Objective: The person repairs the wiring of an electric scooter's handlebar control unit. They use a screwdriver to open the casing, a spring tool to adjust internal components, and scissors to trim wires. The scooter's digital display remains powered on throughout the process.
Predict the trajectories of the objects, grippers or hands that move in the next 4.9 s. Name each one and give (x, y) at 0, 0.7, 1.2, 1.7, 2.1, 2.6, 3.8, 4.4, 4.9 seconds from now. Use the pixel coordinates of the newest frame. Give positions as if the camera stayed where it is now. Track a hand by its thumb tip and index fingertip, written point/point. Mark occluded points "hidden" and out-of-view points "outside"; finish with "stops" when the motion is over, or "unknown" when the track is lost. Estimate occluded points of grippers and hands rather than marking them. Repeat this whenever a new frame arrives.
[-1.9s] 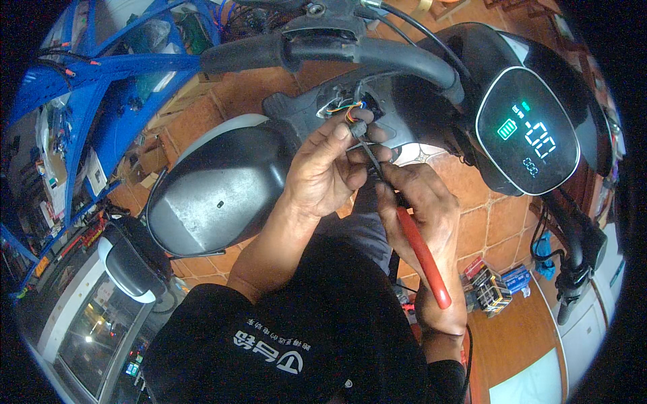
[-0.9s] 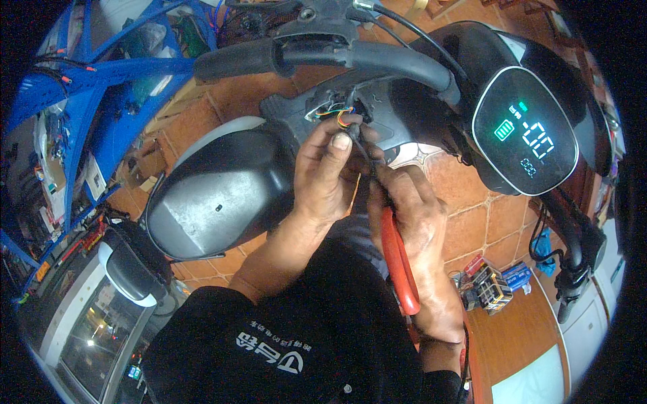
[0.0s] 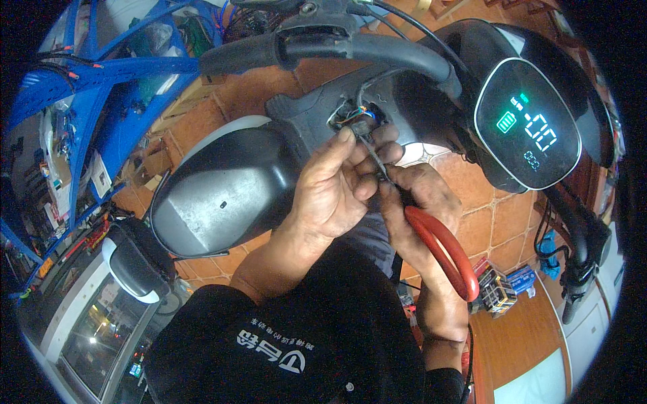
red-handled scissors: (411, 212) (416, 208) (418, 205) (383, 220) (401, 225) (406, 224) (423, 227) (413, 221) (403, 221)
small black switch with colored wires: (359, 128) (364, 128) (376, 136) (376, 140) (373, 138) (380, 136) (379, 139) (376, 135) (375, 136)
left hand: (334, 130)/(368, 121) (339, 130)/(375, 127) (365, 143)/(378, 123) (368, 150)/(376, 129) (349, 141)/(378, 132) (350, 134)/(386, 128) (352, 139)/(382, 129) (351, 141)/(380, 124) (352, 139)/(379, 123)
right hand: (385, 189)/(391, 175) (391, 189)/(396, 177) (393, 193)/(399, 179) (382, 211)/(395, 191) (389, 207)/(396, 183) (388, 213)/(401, 174) (399, 206)/(406, 193) (394, 202)/(400, 182) (391, 211)/(400, 178)

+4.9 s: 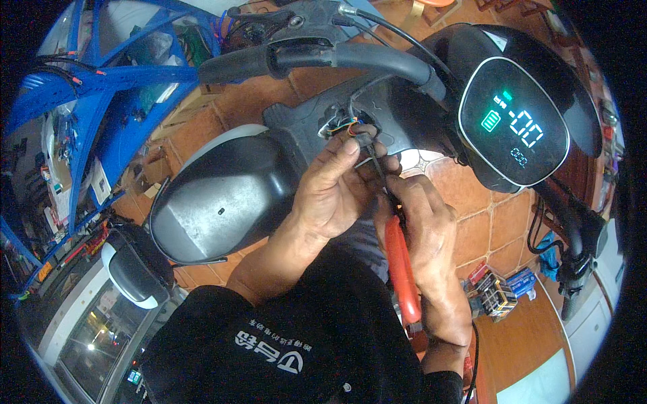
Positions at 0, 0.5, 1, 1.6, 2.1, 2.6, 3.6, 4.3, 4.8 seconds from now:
red-handled scissors: (393, 221) (395, 236) (389, 242) (400, 260) (397, 246) (392, 231) (219, 254) (267, 267) (315, 289)
small black switch with colored wires: (364, 140) (361, 141) (365, 147) (363, 147) (369, 148) (365, 151) (372, 164) (369, 152) (373, 153)
left hand: (342, 144)/(368, 128) (339, 143)/(365, 128) (347, 151)/(365, 132) (337, 147)/(366, 128) (344, 145)/(372, 132) (352, 152)/(374, 137) (354, 158)/(381, 154) (352, 147)/(378, 152) (356, 144)/(384, 147)
right hand: (382, 212)/(389, 179) (383, 212)/(390, 187) (387, 208)/(391, 187) (394, 205)/(397, 189) (389, 199)/(394, 183) (383, 190)/(388, 184) (391, 204)/(395, 195) (393, 193)/(392, 185) (395, 205)/(392, 188)

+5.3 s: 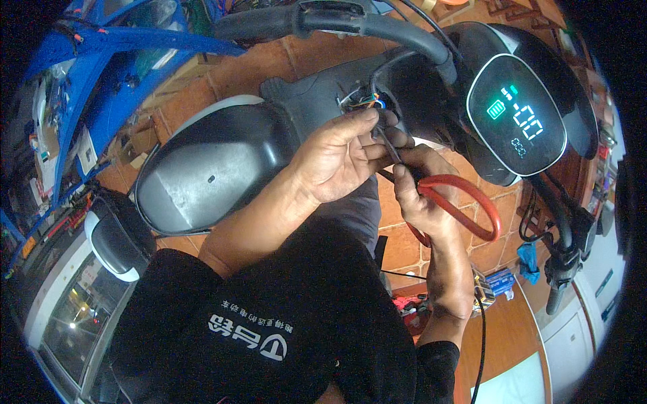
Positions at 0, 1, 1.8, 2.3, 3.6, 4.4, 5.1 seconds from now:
red-handled scissors: (421, 188) (367, 116) (312, 115) stops
small black switch with colored wires: (380, 121) (340, 84) (324, 62) (352, 77) (350, 101) (360, 113) (367, 117)
small screwdriver: hidden hidden hidden (355, 126) (374, 161) (372, 151) (377, 153)
left hand: (370, 110)/(391, 118) (316, 69)/(350, 73) (281, 56)/(328, 48) (331, 73)/(364, 62) (329, 94)/(360, 83) (338, 109)/(368, 100) (353, 118)/(379, 106)
right hand: (399, 166)/(401, 160) (359, 155)/(363, 145) (346, 117)/(349, 112) (350, 125)/(356, 119) (378, 179)/(376, 149) (369, 155)/(366, 135) (373, 161)/(374, 145)

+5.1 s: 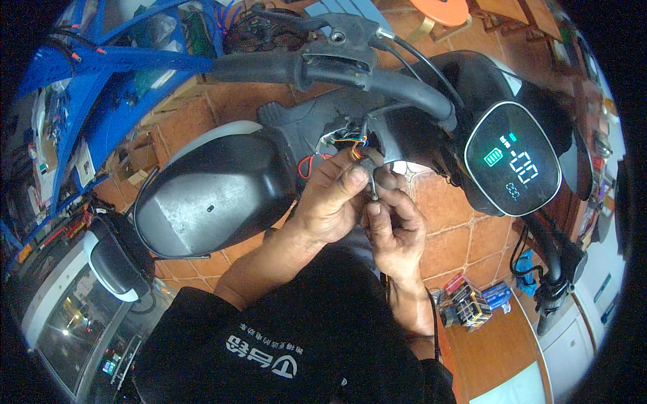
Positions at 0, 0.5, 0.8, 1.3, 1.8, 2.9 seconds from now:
small screwdriver: (374, 198) (373, 201) (373, 201) (378, 200) (376, 195) (387, 187)
right hand: (370, 206)/(371, 190) (370, 208)/(373, 192) (370, 207)/(374, 191) (375, 209)/(377, 186) (377, 201)/(388, 177) (391, 187)/(395, 169)

